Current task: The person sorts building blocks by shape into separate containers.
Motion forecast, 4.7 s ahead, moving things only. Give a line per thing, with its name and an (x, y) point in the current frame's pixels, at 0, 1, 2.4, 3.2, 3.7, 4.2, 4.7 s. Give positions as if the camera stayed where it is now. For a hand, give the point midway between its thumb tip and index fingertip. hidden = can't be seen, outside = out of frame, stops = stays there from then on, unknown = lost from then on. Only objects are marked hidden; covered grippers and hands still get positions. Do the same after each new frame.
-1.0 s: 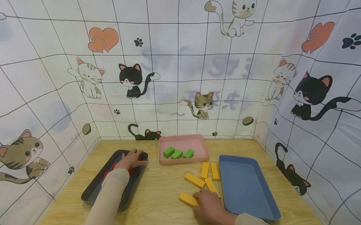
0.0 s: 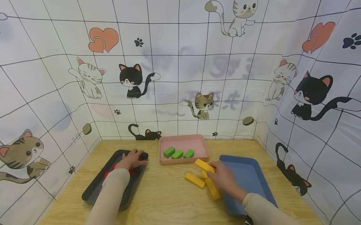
long yellow block: (205, 166) (230, 160) (228, 169) stops
right hand: (210, 169) (234, 162) (222, 162) (214, 165) (202, 169) (198, 174) (199, 177)

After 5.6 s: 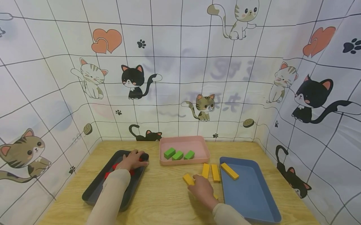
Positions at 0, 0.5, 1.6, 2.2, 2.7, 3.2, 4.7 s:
long yellow block: (191, 182) (191, 182) (190, 172) (207, 161) (229, 158) (244, 163) (246, 174)
right hand: (194, 183) (194, 186) (193, 174) (211, 162) (233, 159) (249, 164) (254, 164)

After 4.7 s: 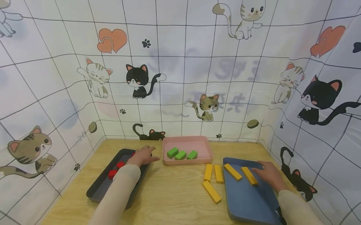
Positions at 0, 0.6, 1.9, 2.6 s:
left hand: (159, 153) (173, 157) (205, 180) (212, 188)
right hand: (258, 166) (258, 168) (266, 172) (268, 172)

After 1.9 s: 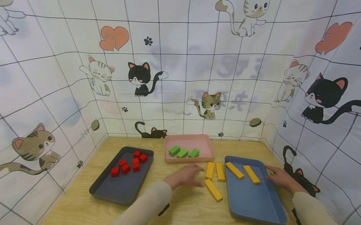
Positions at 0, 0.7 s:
left hand: (207, 178) (214, 186)

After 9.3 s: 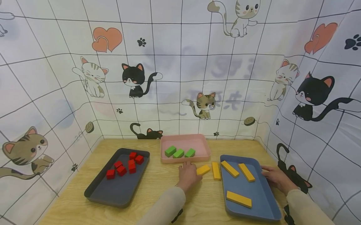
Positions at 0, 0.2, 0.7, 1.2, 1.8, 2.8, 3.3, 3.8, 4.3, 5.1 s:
long yellow block: (202, 170) (202, 170) (202, 170) (201, 169) (201, 166) (219, 166) (233, 177) (240, 190) (237, 187) (237, 187)
left hand: (201, 177) (201, 177) (201, 176) (200, 173) (201, 168) (216, 168) (230, 177) (242, 183) (231, 174) (219, 171)

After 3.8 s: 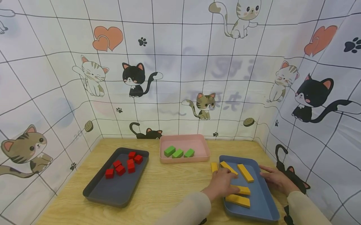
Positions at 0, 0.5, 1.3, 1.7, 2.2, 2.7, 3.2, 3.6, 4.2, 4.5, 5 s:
long yellow block: (215, 169) (215, 169) (215, 170) (215, 170) (214, 168) (210, 168) (209, 168) (206, 167) (208, 160) (218, 161) (232, 171)
left hand: (241, 184) (230, 174) (218, 172) (217, 173) (214, 173) (209, 173) (206, 174) (205, 171) (208, 163) (215, 164) (228, 171)

